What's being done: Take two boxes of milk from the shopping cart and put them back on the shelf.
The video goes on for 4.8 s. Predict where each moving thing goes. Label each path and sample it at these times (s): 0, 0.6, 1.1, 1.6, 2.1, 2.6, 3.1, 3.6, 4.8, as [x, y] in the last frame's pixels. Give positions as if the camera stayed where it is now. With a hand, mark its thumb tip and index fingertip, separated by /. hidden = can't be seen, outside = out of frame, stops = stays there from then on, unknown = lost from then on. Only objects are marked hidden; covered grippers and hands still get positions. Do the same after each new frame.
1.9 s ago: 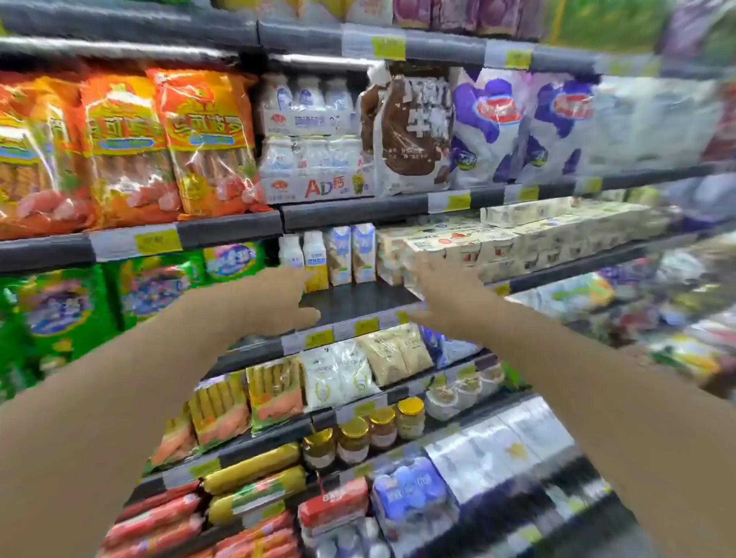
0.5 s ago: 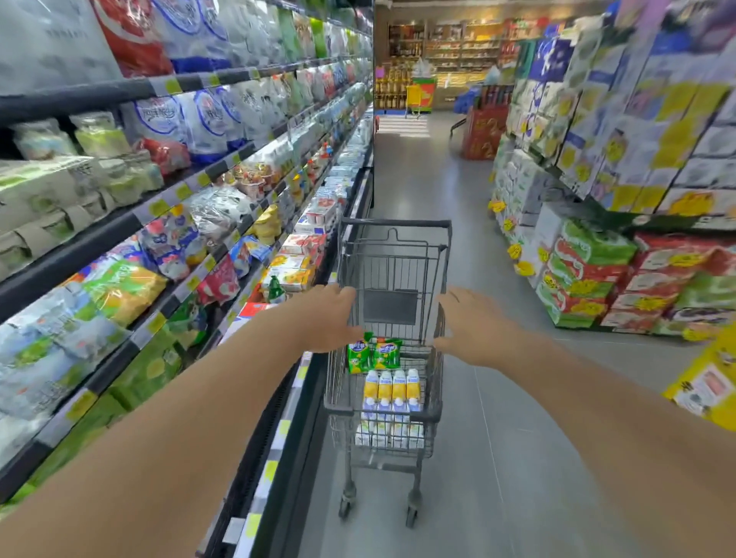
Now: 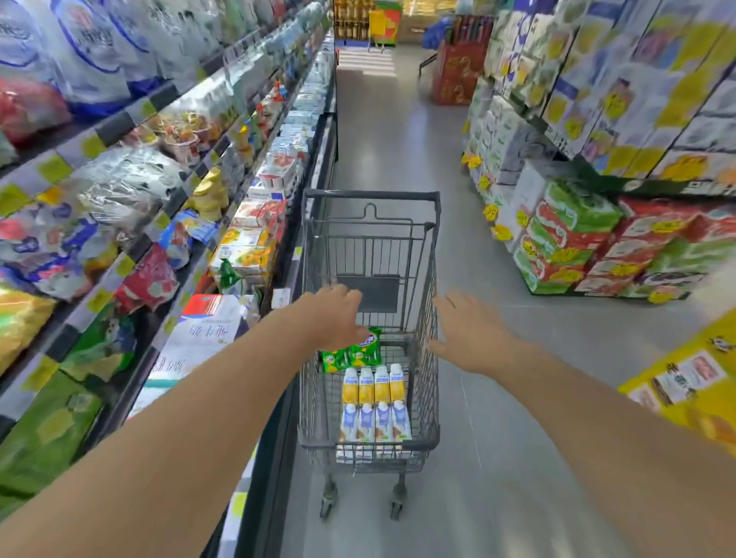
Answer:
blue and white milk carton: [347, 430] [347, 430] [347, 430] [348, 433] [348, 419] [307, 314] [47, 395] hidden hidden
blue and white milk carton: [401, 428] [401, 428] [401, 428] [400, 431] [394, 409] [377, 302] [197, 292] hidden hidden
left hand: [369, 328]/[354, 292] [372, 385]/[354, 376] [361, 423]/[347, 422] [361, 433]/[339, 426] [361, 418]/[349, 418] [322, 314]/[309, 316] [88, 373]/[51, 389] unknown
right hand: [429, 336]/[438, 306] [396, 383]/[400, 378] [393, 419]/[398, 418] [389, 425]/[405, 430] [385, 407]/[401, 403] [367, 310]/[374, 307] [174, 306]/[173, 285] unknown

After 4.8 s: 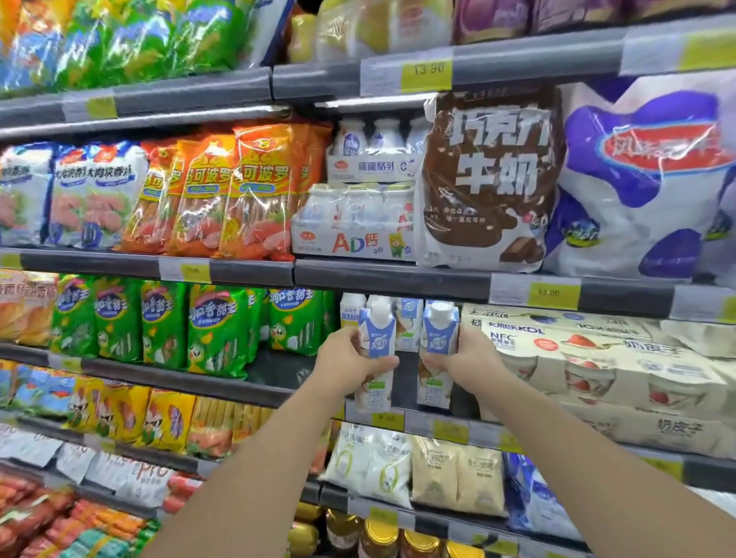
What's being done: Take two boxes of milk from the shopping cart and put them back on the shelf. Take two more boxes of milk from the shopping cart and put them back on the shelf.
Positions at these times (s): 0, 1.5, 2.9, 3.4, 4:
blue and white milk carton: [376, 354] [390, 331] hidden hidden hidden
blue and white milk carton: [437, 353] [423, 337] hidden hidden hidden
left hand: [406, 360]/[375, 351] [411, 355]/[396, 330] unknown
right hand: [426, 358]/[435, 352] [417, 341]/[455, 332] unknown

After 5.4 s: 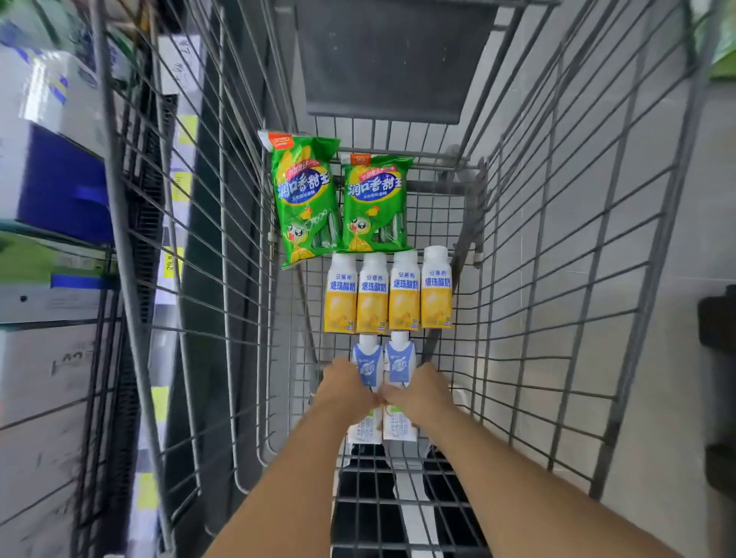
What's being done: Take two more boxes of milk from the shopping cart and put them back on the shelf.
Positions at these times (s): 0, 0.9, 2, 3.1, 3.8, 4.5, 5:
blue and white milk carton: [366, 389] [265, 372] hidden hidden hidden hidden hidden
blue and white milk carton: [399, 387] [457, 321] hidden hidden hidden hidden hidden
left hand: [385, 400]/[359, 388] [299, 381]/[258, 346] unknown
right hand: [378, 390]/[403, 386] [436, 413]/[456, 335] unknown

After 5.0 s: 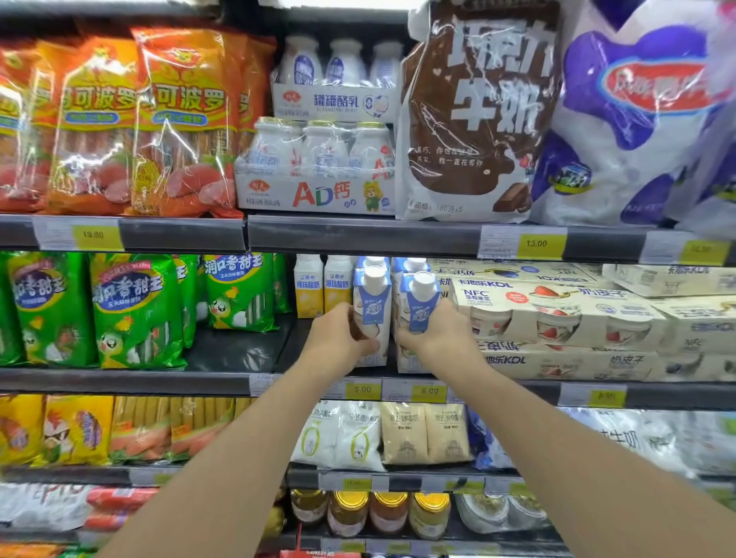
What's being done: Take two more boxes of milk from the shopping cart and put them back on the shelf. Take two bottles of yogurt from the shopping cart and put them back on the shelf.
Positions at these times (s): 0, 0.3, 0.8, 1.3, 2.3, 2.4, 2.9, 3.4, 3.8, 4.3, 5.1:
left hand: [379, 344]/[363, 323] [378, 344]/[366, 322] [378, 352]/[352, 327] [565, 448]/[550, 397] unknown
right hand: [390, 330]/[414, 320] [392, 330]/[420, 317] [403, 333]/[423, 342] [583, 409]/[597, 388] unknown

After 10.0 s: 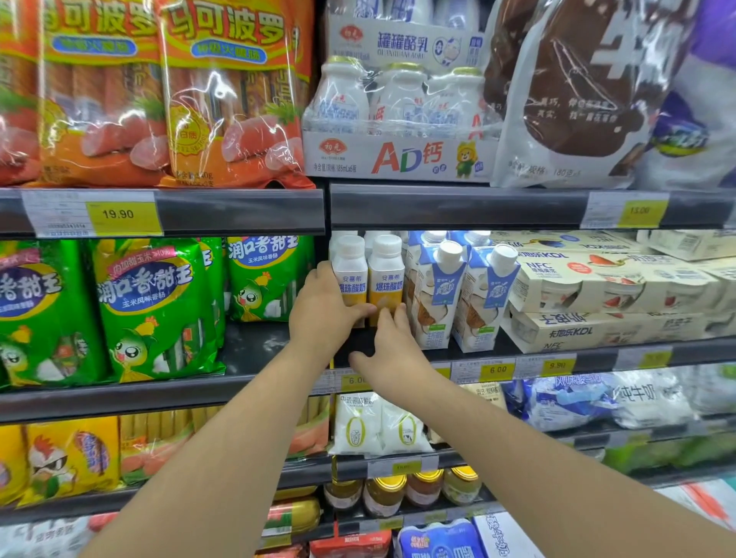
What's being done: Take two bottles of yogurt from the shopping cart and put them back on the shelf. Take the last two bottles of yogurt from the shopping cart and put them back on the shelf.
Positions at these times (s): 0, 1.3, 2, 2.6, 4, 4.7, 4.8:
left hand: [376, 304]/[335, 273] outside outside outside outside outside outside
right hand: [351, 353]/[379, 311] outside outside outside outside outside outside

